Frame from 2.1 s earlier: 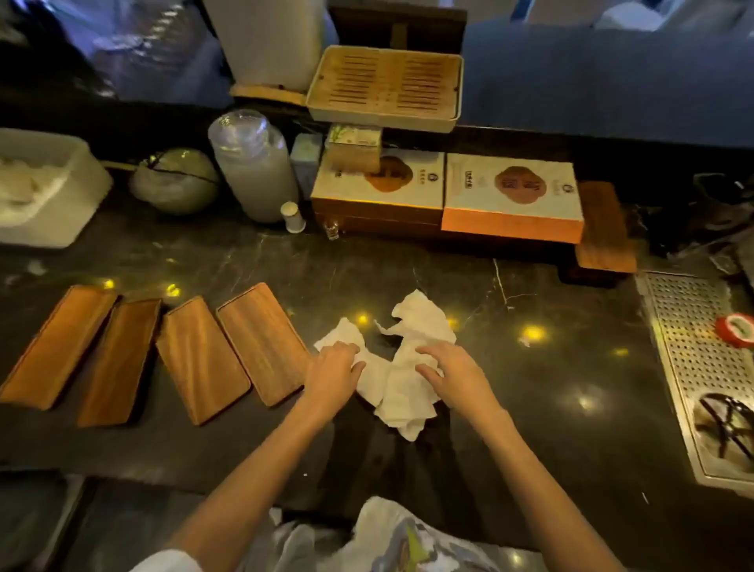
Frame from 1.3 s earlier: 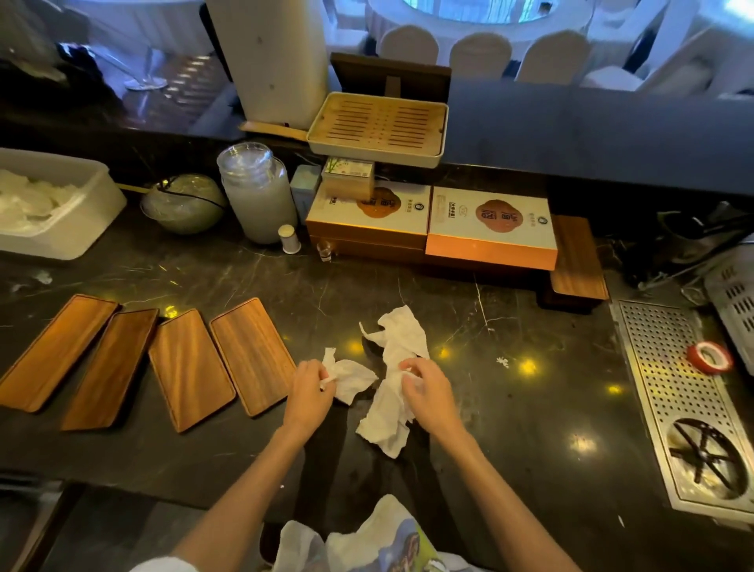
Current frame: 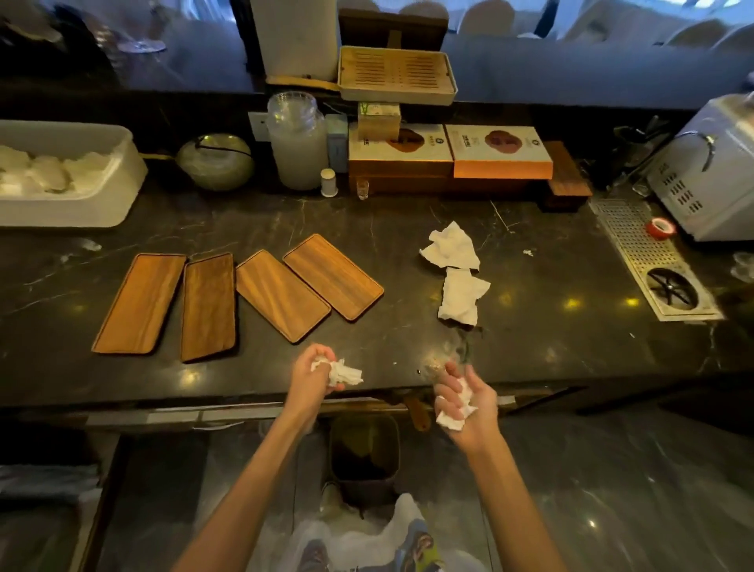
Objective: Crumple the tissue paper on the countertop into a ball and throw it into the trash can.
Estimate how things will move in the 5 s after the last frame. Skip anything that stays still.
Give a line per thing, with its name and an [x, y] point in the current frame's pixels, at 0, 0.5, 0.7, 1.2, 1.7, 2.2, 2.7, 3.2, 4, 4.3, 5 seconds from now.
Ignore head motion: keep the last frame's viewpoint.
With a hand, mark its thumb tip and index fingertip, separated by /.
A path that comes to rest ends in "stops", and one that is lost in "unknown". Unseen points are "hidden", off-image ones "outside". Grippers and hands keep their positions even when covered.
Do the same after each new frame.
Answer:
white tissue paper: [338, 373] [360, 464] [359, 491] [353, 472] [346, 462] [354, 450] [368, 447] stops
white tissue paper: [456, 405] [472, 453] [466, 453] [412, 472] [385, 467] [375, 452] [377, 462] stops
left hand: [325, 369]/[337, 362] [360, 457]/[362, 441] [359, 485]/[367, 468] [355, 464]/[354, 459] [348, 465]/[351, 453] [356, 470]/[362, 439] [362, 452]/[357, 452] [394, 466]/[385, 452] [440, 331]/[429, 314] [438, 297]/[424, 292] [466, 297]/[464, 281]
right hand: [462, 367]/[450, 367] [480, 446]/[477, 419] [471, 472]/[466, 429] [413, 463]/[411, 458] [383, 470]/[381, 455] [369, 467]/[371, 438] [384, 474]/[387, 462] [442, 479]/[433, 460] [509, 355]/[509, 321] [502, 324]/[511, 294] [464, 254]/[450, 239]

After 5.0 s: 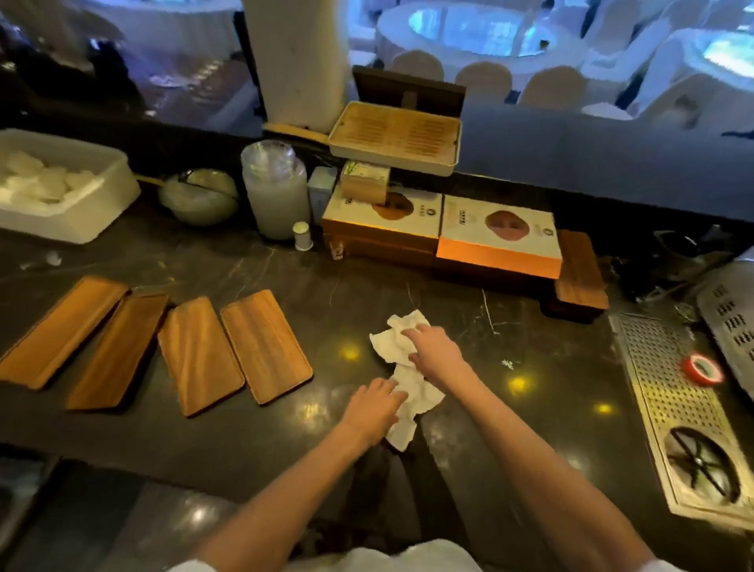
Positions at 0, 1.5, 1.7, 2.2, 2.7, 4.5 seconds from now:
white tissue paper: [401, 337] [317, 425] [280, 443] outside outside [289, 551]
white tissue paper: [410, 403] [240, 430] [152, 476] [127, 551] outside [271, 549]
left hand: [395, 414]/[403, 390] [224, 433]/[229, 446] [148, 476]/[144, 486] [146, 553]/[165, 519] outside [269, 548]/[282, 517]
right hand: [412, 355]/[403, 332] [314, 400]/[296, 415] [282, 442]/[266, 452] outside/[229, 557] outside [293, 555]/[305, 527]

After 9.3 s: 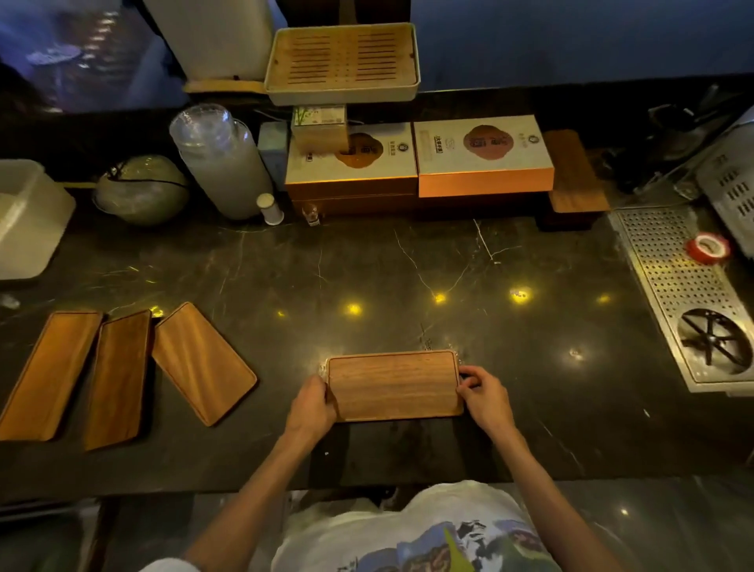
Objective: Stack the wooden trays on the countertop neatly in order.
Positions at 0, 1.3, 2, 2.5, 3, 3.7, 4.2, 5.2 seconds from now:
brown wooden tray: [394, 386] [376, 396] stops
light wooden tray with diagonal grain: [204, 363] [204, 363] [219, 362] [272, 339] [382, 368] [398, 379] [397, 376] [451, 368]
left hand: [337, 402]/[329, 393] [288, 389]/[292, 367] [162, 327]/[164, 319] [184, 300]/[192, 294] [289, 372]/[288, 365] [329, 390]/[328, 381] [330, 389]/[328, 382] [190, 383]/[196, 377]
right hand: [461, 387]/[458, 370] [382, 388]/[385, 366] [210, 409]/[243, 377] [268, 382]/[303, 350] [429, 372]/[432, 355] [459, 378]/[460, 364] [460, 382]/[460, 372] [314, 376]/[315, 360]

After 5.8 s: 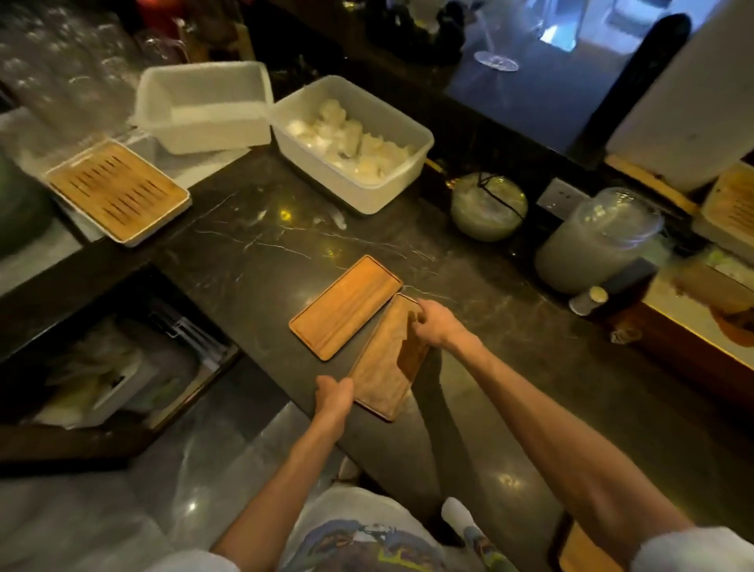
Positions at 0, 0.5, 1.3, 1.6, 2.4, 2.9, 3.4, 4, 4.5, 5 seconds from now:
dark wooden tray: [390, 356] [409, 389] outside outside outside outside outside stops
orange-brown wooden tray: [345, 307] [345, 307] [345, 307] [345, 307] [345, 307] [345, 307] [345, 307] [344, 307] [347, 312] [447, 363]
left hand: [347, 382]/[332, 384] [356, 397]/[350, 387] [580, 518]/[579, 499] [611, 546]/[609, 525] outside/[615, 566] outside/[609, 564] [523, 490]/[519, 466] [309, 345]/[309, 339] [306, 345]/[313, 339] [385, 359]/[383, 343]
right hand: [410, 323]/[412, 309] [475, 376]/[476, 373] outside outside outside outside [672, 554]/[664, 526] [393, 316]/[395, 296] [380, 295]/[392, 280] [518, 395]/[525, 380]

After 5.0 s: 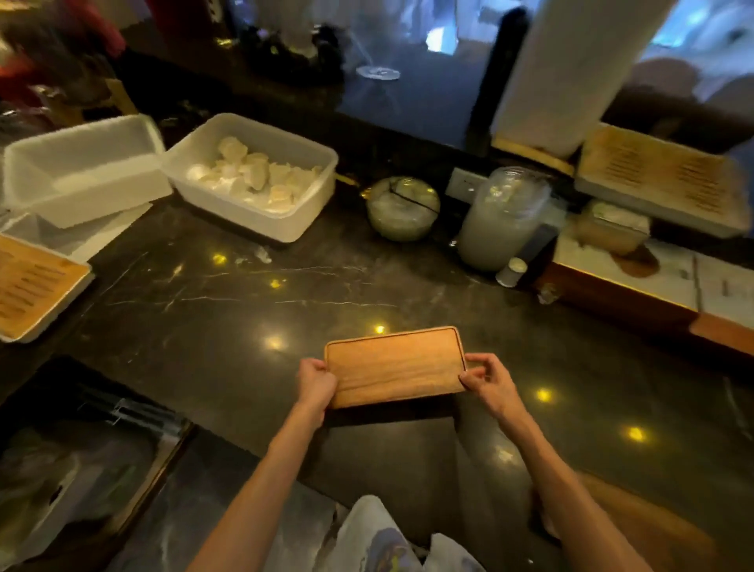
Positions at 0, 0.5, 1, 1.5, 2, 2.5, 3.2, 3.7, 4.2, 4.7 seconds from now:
brown wooden tray: [709, 539] [709, 539] hidden hidden hidden hidden [639, 537] [630, 530] [630, 528] [638, 536]
light wooden tray with diagonal grain: [690, 518] [690, 518] hidden hidden hidden hidden [633, 524] [624, 518] [625, 511] [633, 497]
dark wooden tray: [636, 525] [636, 525] hidden hidden hidden hidden [656, 526] [645, 519] [648, 513] [653, 500]
orange-brown wooden tray: [396, 367] [590, 492] [606, 515] [606, 516] [600, 514] [606, 513] [612, 495] [600, 488] [602, 482] [599, 465]
left hand: [330, 382]/[325, 368] [532, 470]/[528, 456] [555, 492]/[552, 474] [563, 497]/[557, 478] [560, 500]/[545, 475] [574, 508]/[568, 497] [554, 505]/[572, 479] [596, 515]/[602, 485] [568, 511]/[566, 470] [579, 513]/[556, 466]
right hand: [461, 378]/[465, 362] [689, 557]/[694, 538] outside/[712, 562] outside/[712, 570] [697, 571]/[698, 555] [685, 552]/[695, 545] [672, 563]/[695, 534] [612, 524]/[621, 493] [665, 549]/[688, 519] [677, 536]/[691, 510]

